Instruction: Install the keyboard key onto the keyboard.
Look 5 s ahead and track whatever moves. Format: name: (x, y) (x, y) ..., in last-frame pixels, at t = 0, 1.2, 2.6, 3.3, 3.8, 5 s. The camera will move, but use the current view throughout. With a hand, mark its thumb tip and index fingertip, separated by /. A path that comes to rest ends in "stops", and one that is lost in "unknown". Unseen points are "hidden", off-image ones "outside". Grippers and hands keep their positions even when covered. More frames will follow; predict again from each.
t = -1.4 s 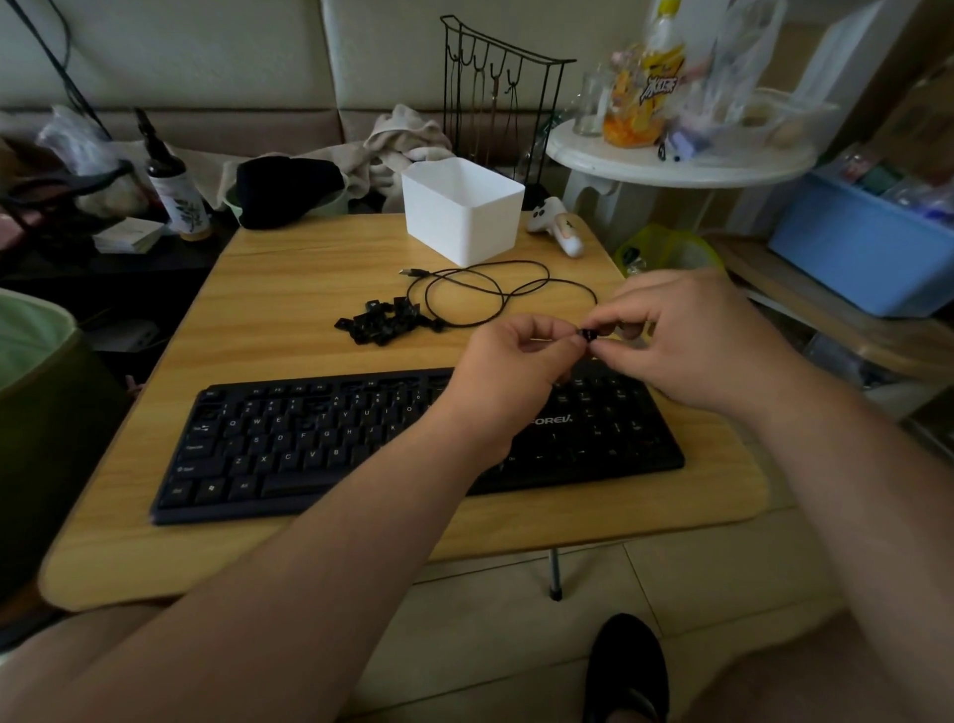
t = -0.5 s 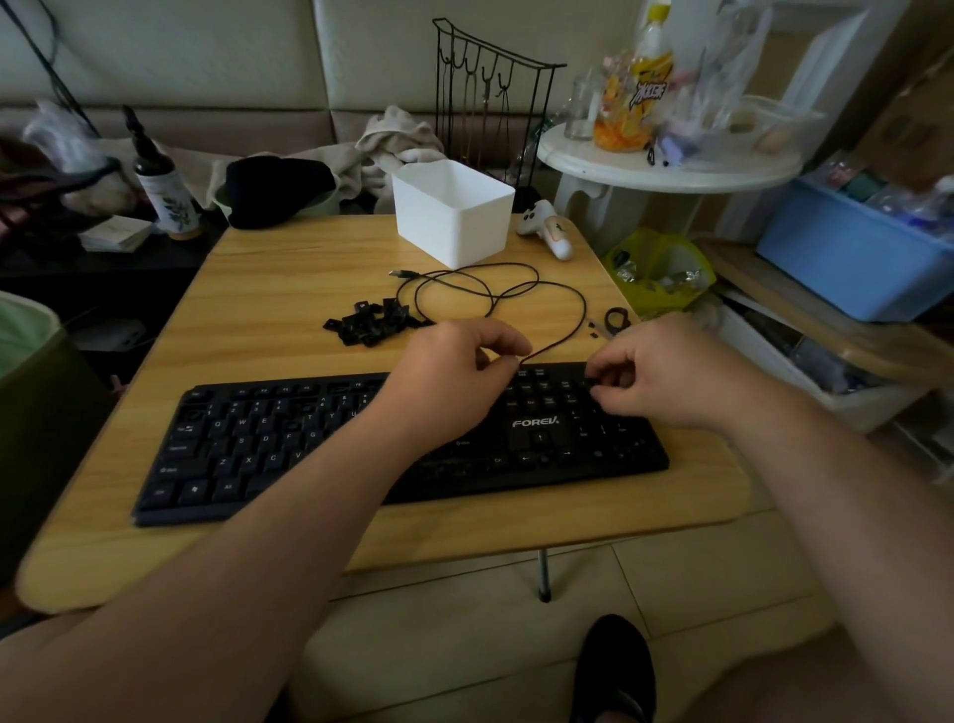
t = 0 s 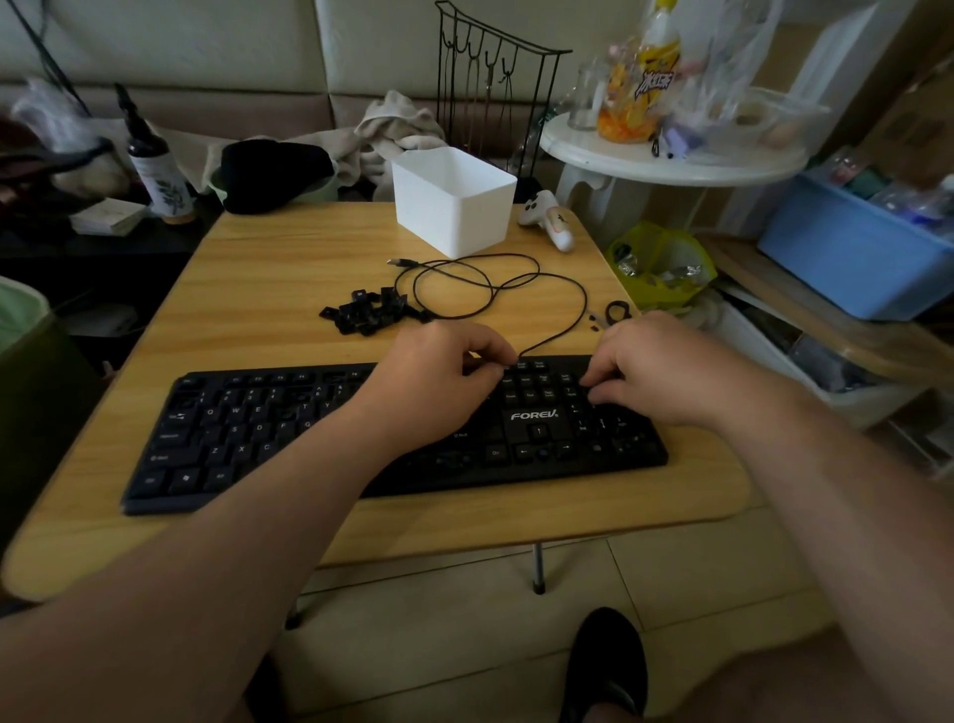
black keyboard: (400, 429) (400, 429) (358, 427) stops
black keycap: hidden hidden (467, 300) (472, 309) (545, 318) (583, 375)
left hand: (498, 361)/(518, 358) (534, 394)/(545, 387) (455, 301)/(473, 305) (459, 305)/(486, 313) (501, 320)/(523, 313) (527, 389)/(533, 373)
right hand: (584, 395)/(574, 382) (574, 376)/(597, 378) (459, 315)/(451, 282) (470, 320)/(472, 285) (540, 328)/(539, 313) (582, 379)/(578, 379)

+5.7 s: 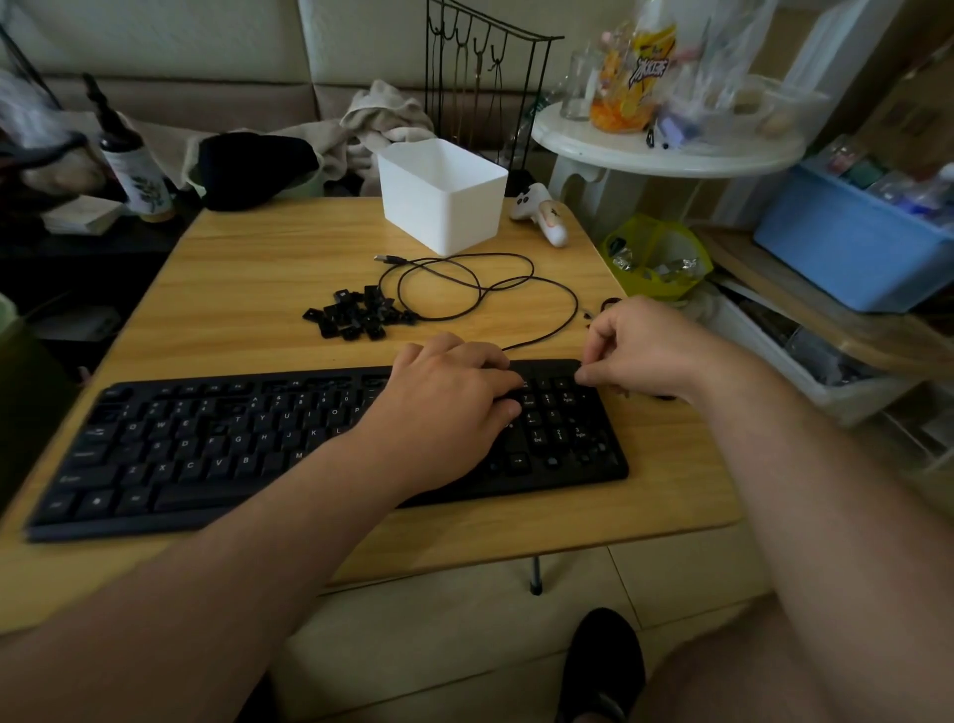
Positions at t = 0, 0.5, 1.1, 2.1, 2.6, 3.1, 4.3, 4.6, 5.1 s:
black keycap: hidden hidden (380, 333) (487, 325) (404, 353) (257, 408) (252, 424) stops
left hand: (519, 396)/(528, 372) (388, 316)/(402, 310) (380, 319)/(379, 321) (467, 320)/(483, 334) (320, 322)/(342, 321) (172, 391)/(181, 371) (248, 419)/(251, 374) (249, 418)/(246, 372) (251, 420)/(259, 379)
right hand: (572, 379)/(585, 373) (544, 343)/(554, 349) (493, 350)/(494, 348) (483, 336)/(475, 307) (398, 361)/(396, 342) (245, 416)/(253, 396) (247, 428)/(247, 433) (260, 425)/(251, 441) (263, 427)/(257, 440)

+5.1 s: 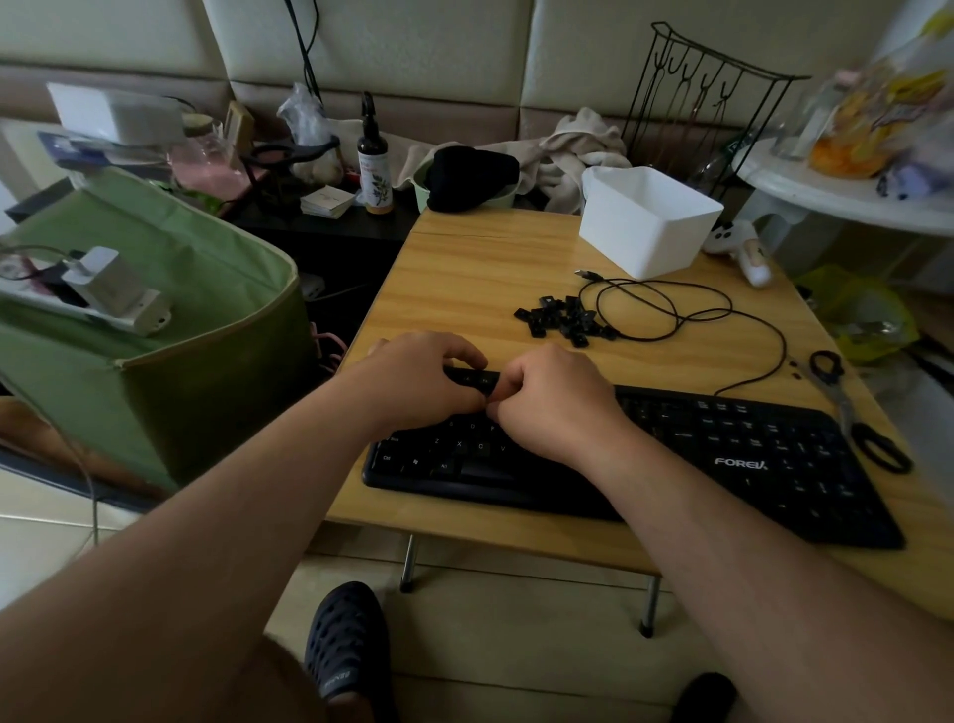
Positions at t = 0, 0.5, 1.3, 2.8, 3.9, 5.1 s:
left hand: (498, 396)/(496, 362) (482, 372)/(496, 344) (484, 380)/(493, 348) (461, 339)/(475, 335) (484, 358)/(493, 349) (529, 328)/(525, 328)
right hand: (494, 404)/(493, 414) (488, 398)/(503, 405) (485, 398)/(494, 400) (499, 397)/(491, 388) (505, 395)/(489, 399) (595, 333)/(577, 331)

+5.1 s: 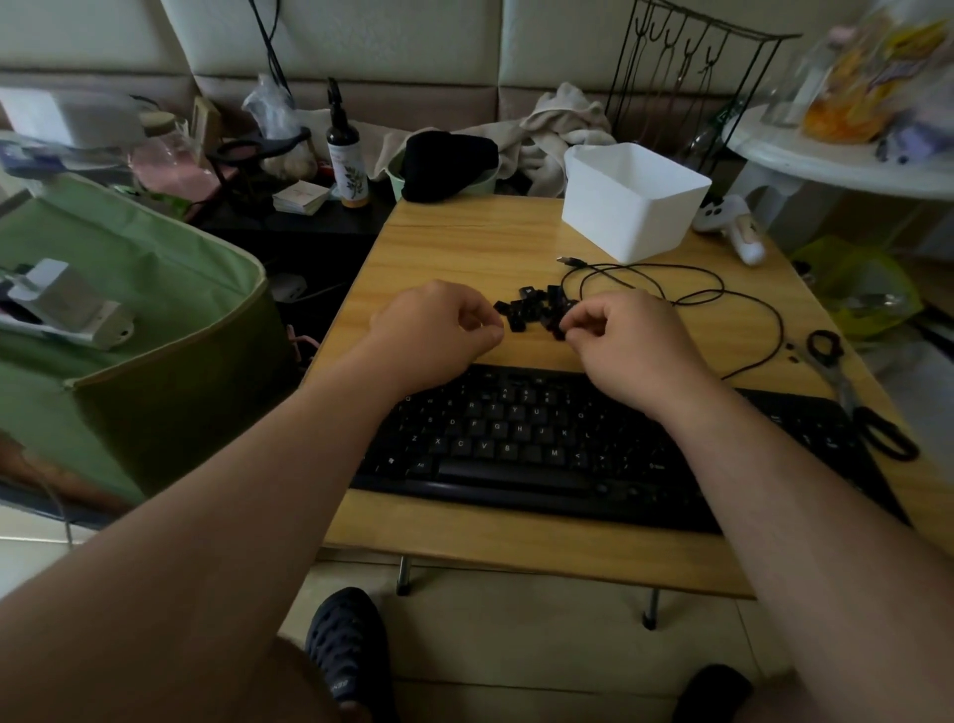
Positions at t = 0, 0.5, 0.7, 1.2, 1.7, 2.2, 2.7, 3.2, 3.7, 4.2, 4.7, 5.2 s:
black keycap: hidden (524, 326) (526, 333) (562, 311) (579, 310) (558, 300) (549, 361) (515, 372) stops
left hand: (503, 323)/(500, 324) (522, 322)/(518, 314) (526, 332)/(522, 322) (555, 311)/(559, 314) (560, 319)/(575, 304) (540, 305)/(548, 302) (499, 332)/(503, 327) (505, 359)/(506, 360) (512, 364)/(511, 362) (510, 366)/(505, 367) (507, 369)/(506, 368) (500, 343)/(507, 347)
right hand: (575, 325)/(556, 323) (584, 331)/(570, 324) (584, 334)/(570, 329) (570, 337)/(560, 307) (583, 320)/(584, 299) (565, 311)/(557, 297) (547, 362)/(552, 361) (517, 377)/(516, 372) (526, 376)/(520, 376) (530, 363)/(528, 361) (528, 360)/(526, 364) (512, 372)/(530, 371)

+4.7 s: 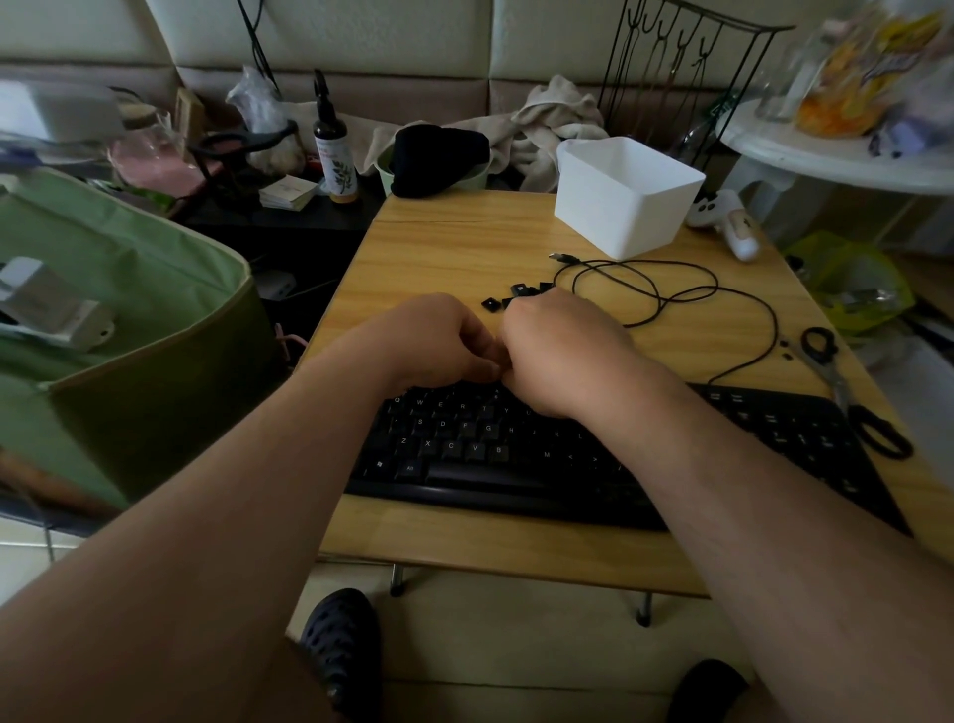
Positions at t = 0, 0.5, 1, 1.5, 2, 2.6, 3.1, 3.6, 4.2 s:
black keycap: hidden hidden hidden (559, 302) (571, 294) (575, 303) (556, 304) (519, 320) (481, 380)
left hand: (499, 369)/(497, 368) (491, 342)/(499, 346) (515, 318)/(515, 309) (548, 300)/(552, 312) (557, 308)/(563, 288) (557, 312)/(565, 297) (545, 305)/(549, 307) (488, 321)/(513, 320) (472, 356)/(466, 350)
right hand: (520, 359)/(518, 364) (503, 372)/(522, 371) (535, 322)/(560, 341) (558, 324)/(549, 290) (570, 301)/(564, 285) (584, 313)/(570, 273) (559, 319)/(551, 298) (521, 333)/(517, 313) (478, 391)/(479, 379)

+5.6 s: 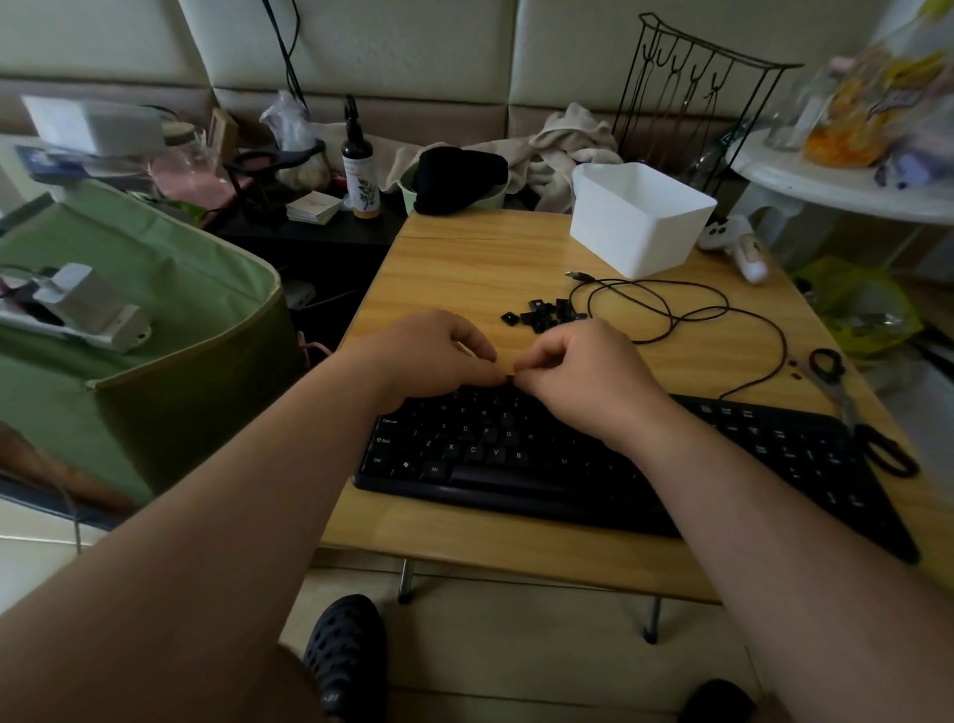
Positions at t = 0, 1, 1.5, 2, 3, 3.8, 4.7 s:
black keycap: hidden (563, 318) (616, 322) (614, 335) hidden hidden hidden
left hand: (510, 379)/(497, 363) (557, 315)/(560, 322) (599, 315)/(625, 326) (595, 341)/(623, 337) (395, 358)/(418, 349) (506, 321)/(504, 322) (484, 333)/(504, 305)
right hand: (517, 373)/(514, 378) (583, 355)/(571, 327) (609, 336)/(610, 311) (611, 351)/(616, 322) (492, 328)/(485, 330) (573, 335)/(557, 332) (482, 352)/(496, 317)

